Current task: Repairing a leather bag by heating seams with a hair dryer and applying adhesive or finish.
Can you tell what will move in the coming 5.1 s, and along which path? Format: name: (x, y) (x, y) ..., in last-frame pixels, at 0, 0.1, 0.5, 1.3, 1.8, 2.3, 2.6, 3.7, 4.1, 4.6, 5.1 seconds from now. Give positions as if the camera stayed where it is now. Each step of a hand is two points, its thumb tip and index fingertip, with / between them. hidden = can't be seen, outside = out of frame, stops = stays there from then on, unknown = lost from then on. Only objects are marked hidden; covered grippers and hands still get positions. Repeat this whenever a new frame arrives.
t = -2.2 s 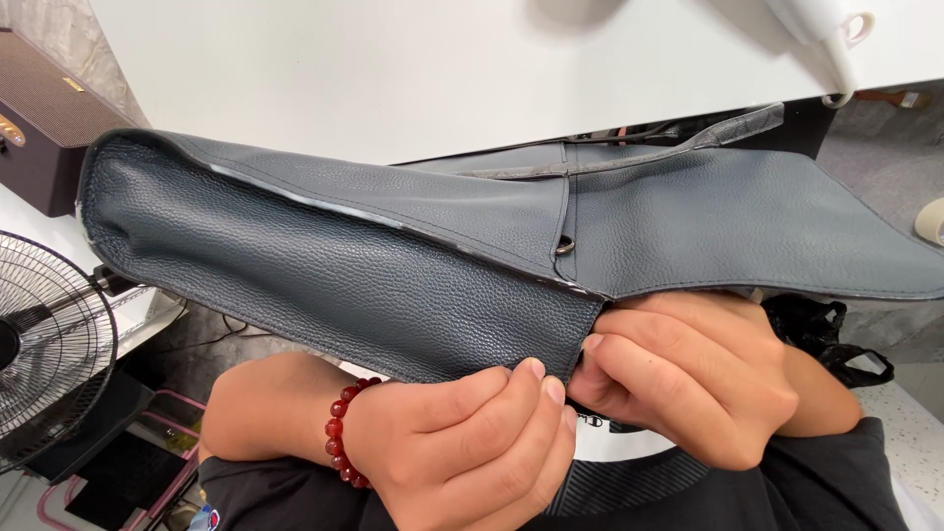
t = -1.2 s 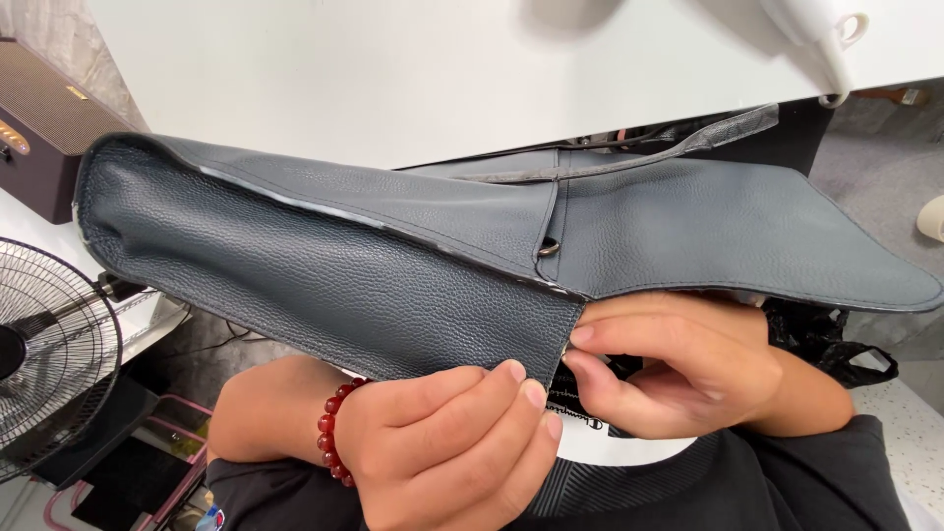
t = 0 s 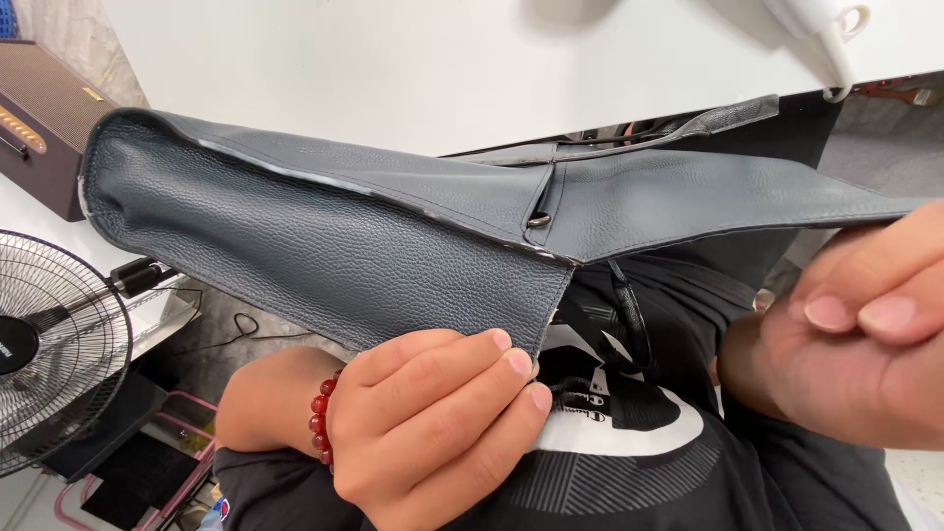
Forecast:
dark blue-gray leather bag: (443, 229) (440, 228) (446, 242) (456, 251) (455, 262) (451, 263) (454, 261) (465, 216) (482, 189) (526, 213) (457, 251)
small dark sandpaper piece: hidden hidden hidden hidden hidden hidden hidden outside outside outside (678, 247)
left hand: (516, 395)/(533, 378) (517, 393)/(533, 375) (520, 405)/(537, 384) (520, 421)/(546, 402) (517, 421)/(540, 400) (509, 432)/(539, 411) (511, 431)/(541, 412) (501, 305)/(523, 289) (506, 257)/(518, 242) (540, 285)/(556, 208) (460, 194)/(529, 165)
right hand: outside/(872, 289) outside/(883, 312) (596, 392)/(639, 377) (573, 378)/(587, 352) (565, 372)/(580, 355) (564, 376)/(580, 362) (573, 381)/(593, 347) outside outside outside (684, 248)/(711, 204)

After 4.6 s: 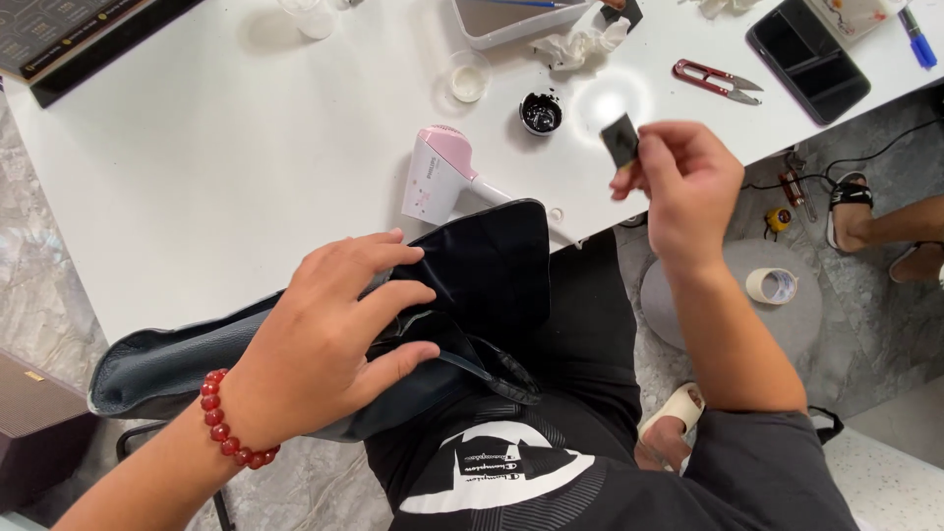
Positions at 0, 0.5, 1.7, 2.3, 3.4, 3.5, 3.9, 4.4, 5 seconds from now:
dark blue-gray leather bag: (406, 317) (371, 358) (377, 334) (361, 369) (506, 282) (518, 270) (432, 215) (426, 223) (418, 220)
small dark sandpaper piece: (619, 140) (513, 312) (467, 333) (457, 365) hidden hidden hidden (383, 309) (336, 325)
left hand: (430, 362)/(423, 309) (364, 319)/(403, 288) (423, 389)/(428, 376) (423, 435)/(415, 418) (396, 396)/(383, 385) (407, 378)/(394, 368) (414, 356)/(396, 353) (388, 365)/(392, 342) (410, 354)/(389, 349)
right hand: (647, 136)/(638, 136) (530, 314)/(531, 282) (497, 369)/(485, 321) (499, 362)/(473, 335) unknown

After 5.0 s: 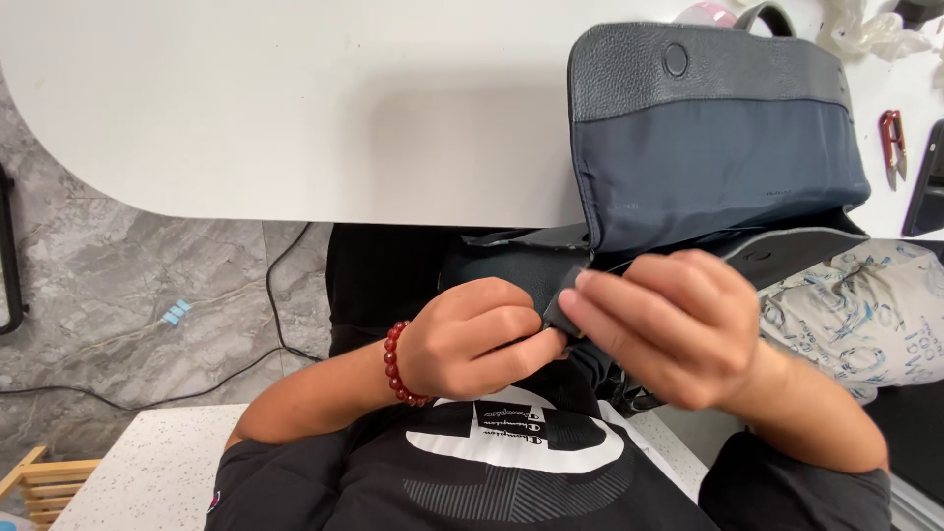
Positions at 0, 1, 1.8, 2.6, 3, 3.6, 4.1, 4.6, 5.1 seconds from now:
dark blue-gray leather bag: (693, 207) (686, 204) (714, 199) (701, 186) (694, 182) stops
small dark sandpaper piece: (565, 307) (558, 300) (628, 305) (622, 311) (596, 306) (595, 288) (601, 294) (596, 294) (592, 293)
left hand: (557, 342)/(553, 335) (540, 351)/(549, 340) (575, 275)/(598, 246) (573, 292)/(585, 272) (570, 289)/(583, 267) (572, 286)/(578, 263) (570, 280)/(570, 257) (570, 282)/(575, 259) (574, 275)/(586, 252)
right hand: (600, 312)/(572, 279) (598, 328)/(571, 301) (636, 305)/(639, 291) (631, 328)/(651, 282) (603, 315)/(609, 286) (605, 313)/(590, 290) (612, 301)/(599, 285) (605, 297)/(597, 280) (607, 316)/(605, 288)

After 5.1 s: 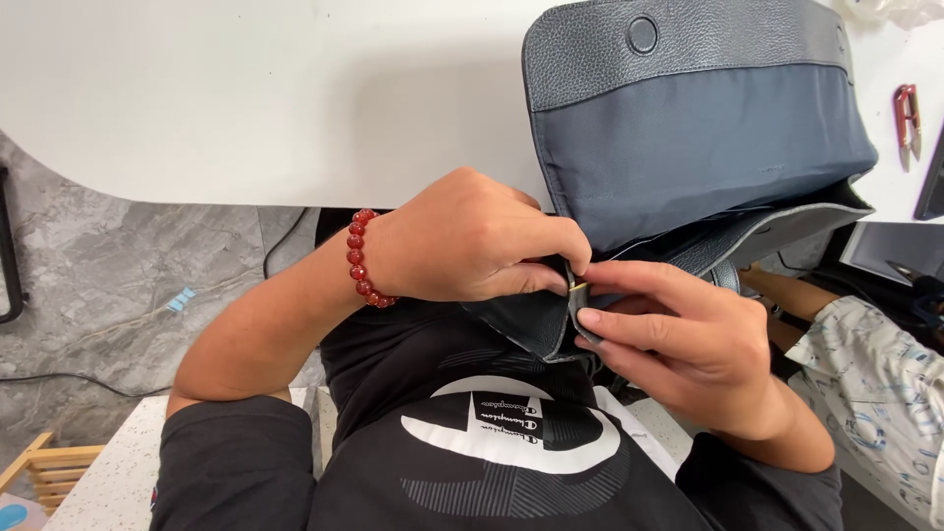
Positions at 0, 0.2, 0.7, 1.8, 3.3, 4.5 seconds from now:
dark blue-gray leather bag: (686, 192) (693, 195) (683, 194) (678, 204) (677, 170) (666, 172)
small dark sandpaper piece: (580, 307) (602, 294) (579, 299) (571, 312) hidden hidden
left hand: (560, 290)/(573, 268) (563, 295)/(577, 269) (566, 294)/(571, 272) (562, 294)/(564, 289) (546, 333)/(558, 328) (543, 326)/(559, 324)
right hand: (594, 329)/(593, 303) (601, 317)/(601, 294) (597, 302)/(587, 294) (596, 314)/(579, 310) (594, 302)/(567, 267) (604, 271)/(582, 256)

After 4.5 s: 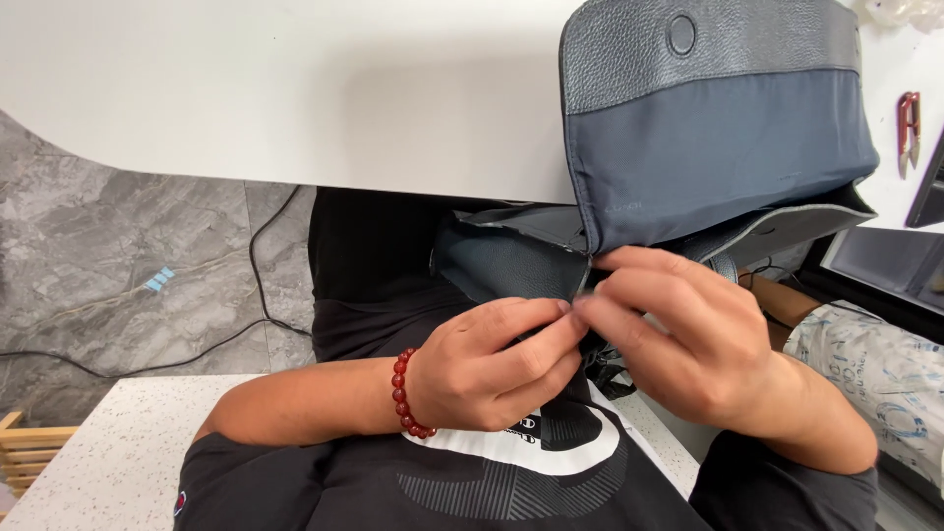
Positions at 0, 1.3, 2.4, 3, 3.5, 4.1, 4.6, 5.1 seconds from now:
small dark sandpaper piece: hidden (565, 301) (593, 266) (620, 257) (623, 258) (603, 265) (604, 270) (591, 281)
left hand: (554, 339)/(572, 337) (546, 339)/(568, 339) (546, 346)/(567, 353) (534, 351)/(568, 362) (531, 353)/(567, 362) (555, 361)/(565, 354) (538, 352)/(565, 351) (540, 355)/(561, 353)
right hand: (619, 287)/(600, 272) (611, 291)/(588, 276) (606, 292)/(588, 282) (640, 249)/(636, 243) (625, 265)/(614, 265) (610, 275)/(614, 265) (626, 272)/(611, 262) (610, 283)/(603, 279)

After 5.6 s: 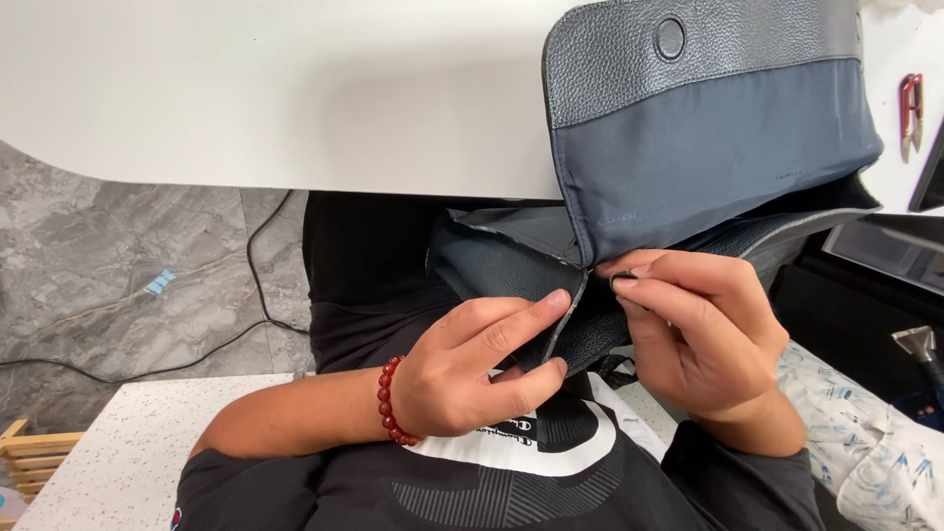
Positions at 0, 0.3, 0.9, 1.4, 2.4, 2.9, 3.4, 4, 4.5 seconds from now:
dark blue-gray leather bag: (679, 192) (686, 181) (734, 165) (734, 164) (727, 162) (721, 160) (704, 162) (712, 161) (735, 144)
small dark sandpaper piece: (622, 279) (611, 279) (615, 278) (618, 277) (616, 278) (612, 286) (615, 290) (606, 277) (602, 278)
left hand: (530, 357)/(554, 359) (570, 383)/(561, 345) (578, 200)/(576, 190) (563, 164)/(552, 169) (593, 154)/(578, 147) (573, 145)/(559, 139) (434, 185)/(432, 187) (226, 215)/(193, 188) (578, 202)/(586, 179)
right hand: (616, 287)/(619, 285) (615, 279)/(622, 274) (623, 277)/(633, 272) (623, 273)/(637, 266) (617, 278)/(633, 268) (614, 285)/(628, 277) (612, 291)/(629, 280) (609, 277)/(621, 268) (606, 277)/(620, 265)

